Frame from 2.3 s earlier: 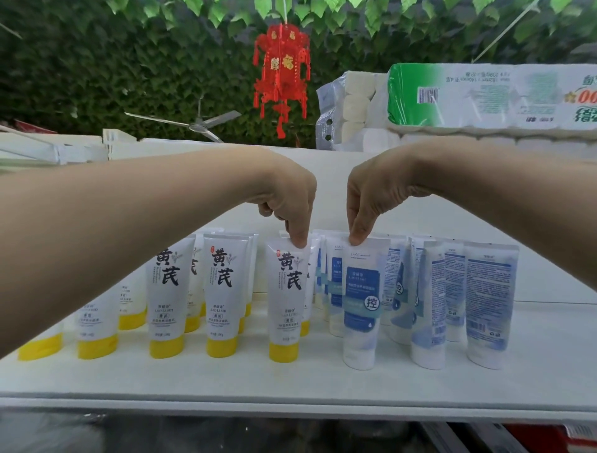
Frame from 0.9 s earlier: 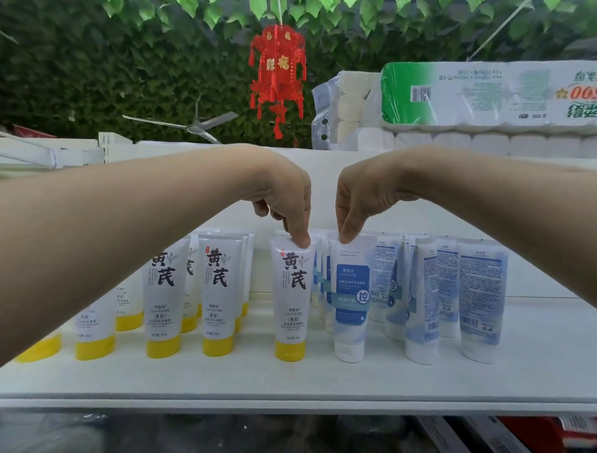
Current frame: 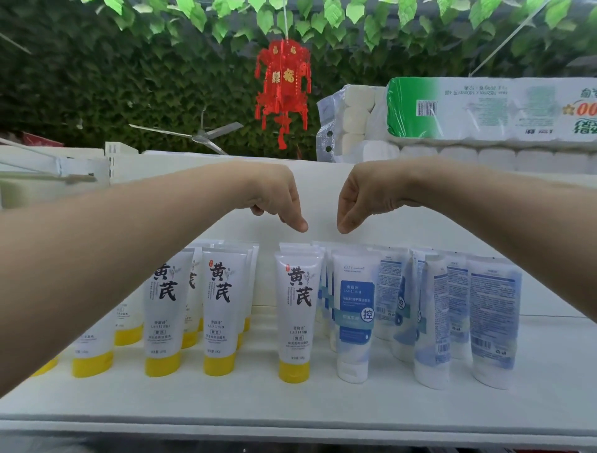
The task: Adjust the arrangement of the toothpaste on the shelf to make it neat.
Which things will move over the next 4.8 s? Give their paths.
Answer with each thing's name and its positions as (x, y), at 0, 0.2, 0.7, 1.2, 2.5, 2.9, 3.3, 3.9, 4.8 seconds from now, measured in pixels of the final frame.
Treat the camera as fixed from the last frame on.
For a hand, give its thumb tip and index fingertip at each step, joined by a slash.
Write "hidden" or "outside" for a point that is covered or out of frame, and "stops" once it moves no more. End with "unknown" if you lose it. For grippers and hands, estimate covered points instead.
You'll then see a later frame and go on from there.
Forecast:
left hand: (309, 229)/(297, 223) (305, 238)/(298, 232) (303, 248)/(301, 246) (301, 248)/(297, 243) (300, 234)/(291, 232) (293, 246)/(291, 241) (288, 245)/(287, 243) (286, 246)/(284, 244) (294, 249)/(288, 245)
right hand: (338, 233)/(339, 228) (345, 240)/(343, 234) (343, 247)/(341, 243) (341, 248)/(342, 246) (331, 238)/(332, 234) (329, 240)/(329, 235) (328, 242)/(328, 238) stops

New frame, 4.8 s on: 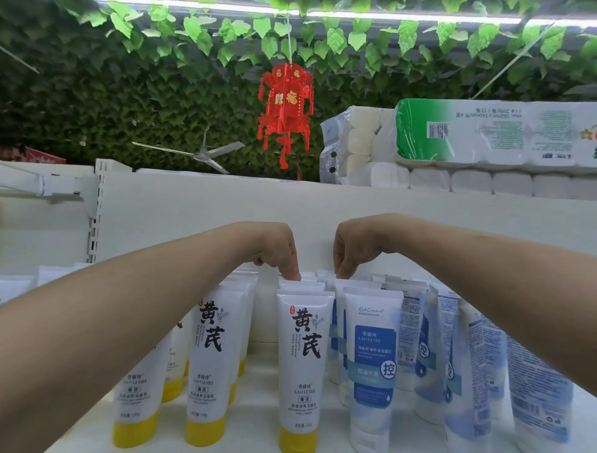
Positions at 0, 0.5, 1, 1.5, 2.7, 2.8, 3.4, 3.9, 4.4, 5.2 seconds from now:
white tube with yellow cap: (302, 371) (302, 371) (302, 371) (302, 371) (301, 364) (302, 365) (302, 365) (303, 364) (303, 365) (296, 357)
white tube with blue label: (373, 368) (373, 368) (373, 368) (373, 368) (372, 365) (372, 366) (372, 365) (373, 365) (372, 364) (364, 355)
left hand: (298, 280)/(291, 276) (312, 266)/(297, 261) (314, 283)/(307, 276) (307, 284)/(307, 282) (329, 299)/(312, 291) (325, 303)/(309, 295) (330, 305)/(308, 290) (328, 304)/(309, 291) (328, 304)/(307, 290) (348, 247)/(344, 238)
right hand: (337, 277)/(337, 271) (338, 263)/(340, 256) (350, 284)/(348, 279) (347, 284)/(349, 284) (364, 292)/(368, 286) (368, 301)/(370, 295) (361, 306)/(364, 298) (362, 304)/(365, 297) (360, 302)/(363, 297) (398, 254)/(383, 239)

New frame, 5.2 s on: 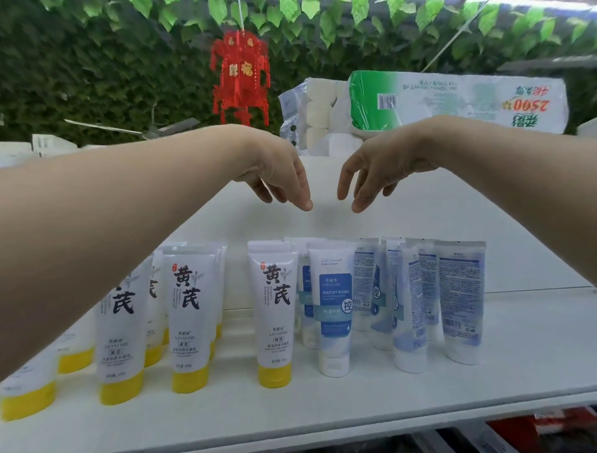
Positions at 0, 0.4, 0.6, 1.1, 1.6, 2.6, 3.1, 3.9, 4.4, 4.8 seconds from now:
white tube with blue label: hidden hidden hidden (386, 269) (386, 269) (398, 267) (394, 262) (394, 259) (397, 256) (400, 255)
left hand: (310, 208)/(306, 201) (343, 205)/(338, 197) (358, 205)/(352, 200) (374, 210)/(355, 228) (375, 209)/(356, 235) (358, 237)/(349, 233) (352, 239)/(339, 229) stops
right hand: (354, 211)/(341, 200) (385, 203)/(374, 192) (402, 203)/(389, 193) (386, 211)/(385, 227) (375, 202)/(386, 236) (394, 237)/(387, 232) (386, 237)/(383, 233) (380, 236)/(377, 231) stops

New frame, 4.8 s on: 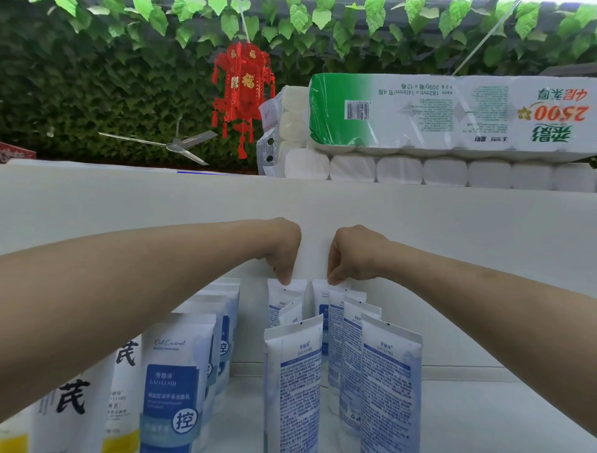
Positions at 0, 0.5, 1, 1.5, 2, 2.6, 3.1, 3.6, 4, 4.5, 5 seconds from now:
white tube with blue label: (285, 297) (284, 296) (275, 308) (275, 308) (275, 308) (275, 308) (275, 308) (275, 308) (275, 308) hidden hidden
white tube with blue label: (324, 325) (323, 324) (333, 350) (333, 350) (333, 350) (333, 350) (333, 350) (333, 350) (333, 350) (333, 350) hidden
white tube with blue label: (352, 364) (352, 364) (352, 364) (352, 364) (349, 371) (350, 372) (351, 372) (350, 372) (350, 372) (348, 375) (346, 376)
left hand: (293, 279)/(287, 264) (293, 282)/(288, 267) (300, 274)/(265, 282) (294, 290)/(281, 279) (301, 291)/(289, 283) (307, 302)/(294, 293) (294, 295)/(289, 284) (301, 291)/(295, 285) (316, 281)/(313, 293) (288, 292)/(293, 300) (300, 304)/(286, 302)
right hand: (329, 281)/(331, 273) (322, 279)/(329, 270) (316, 262)/(328, 286) (343, 282)/(337, 290) (340, 292)/(339, 289) (340, 293)/(338, 291) (340, 291)/(339, 288) (339, 282)/(339, 279) (349, 285)/(346, 301) (366, 306)/(347, 304) (346, 305)/(349, 303)

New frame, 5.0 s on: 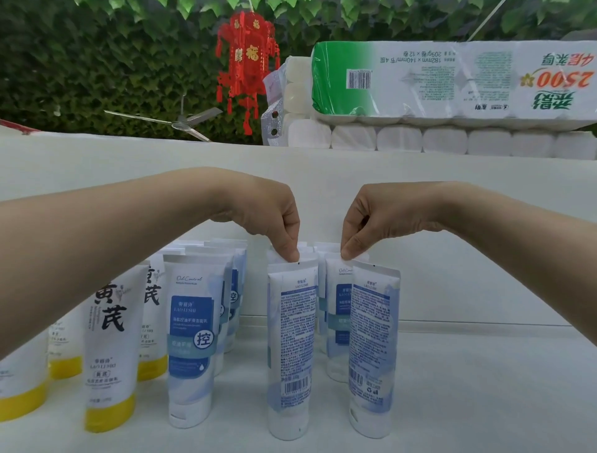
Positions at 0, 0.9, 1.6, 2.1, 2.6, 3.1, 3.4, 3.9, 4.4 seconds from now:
white tube with blue label: (373, 348) (373, 348) (373, 348) (373, 348) (373, 348) (373, 348) (373, 348) (370, 339) (361, 340)
white tube with blue label: (291, 259) (293, 259) (289, 258) (292, 256) (278, 309) (278, 309) (278, 309) hidden hidden
left hand: (299, 256)/(287, 255) (298, 257)/(286, 256) (299, 258)/(293, 255) (298, 248)/(295, 243) (307, 240)/(302, 235) (324, 219)/(323, 219) (326, 240)/(327, 249) (337, 239)/(312, 273) (308, 267)/(300, 269)
right hand: (341, 257)/(344, 256) (341, 256)/(346, 257) (343, 256)/(346, 255) (341, 258)/(344, 256) (342, 262)/(344, 259) (332, 226)/(332, 235) (347, 231)/(345, 247) (365, 253)/(359, 275) (358, 272)/(352, 269)

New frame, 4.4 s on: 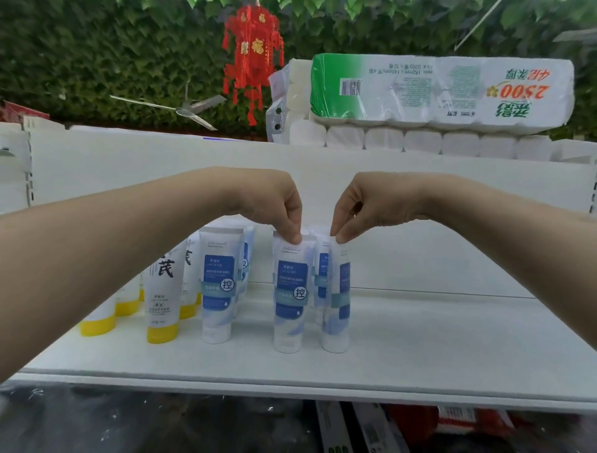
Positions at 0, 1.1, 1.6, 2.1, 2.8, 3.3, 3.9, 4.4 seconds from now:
white tube with blue label: (321, 278) hidden hidden hidden (323, 234) stops
left hand: (301, 237)/(295, 238) (294, 236)/(282, 235) (289, 235)/(279, 235) (293, 235)/(282, 235) (295, 229)/(287, 227) (289, 231)/(285, 232) stops
right hand: (335, 241)/(331, 239) (333, 238)/(338, 238) (328, 240)/(332, 238) (332, 241)/(336, 239) (331, 229)/(330, 224) (327, 232)/(329, 232) stops

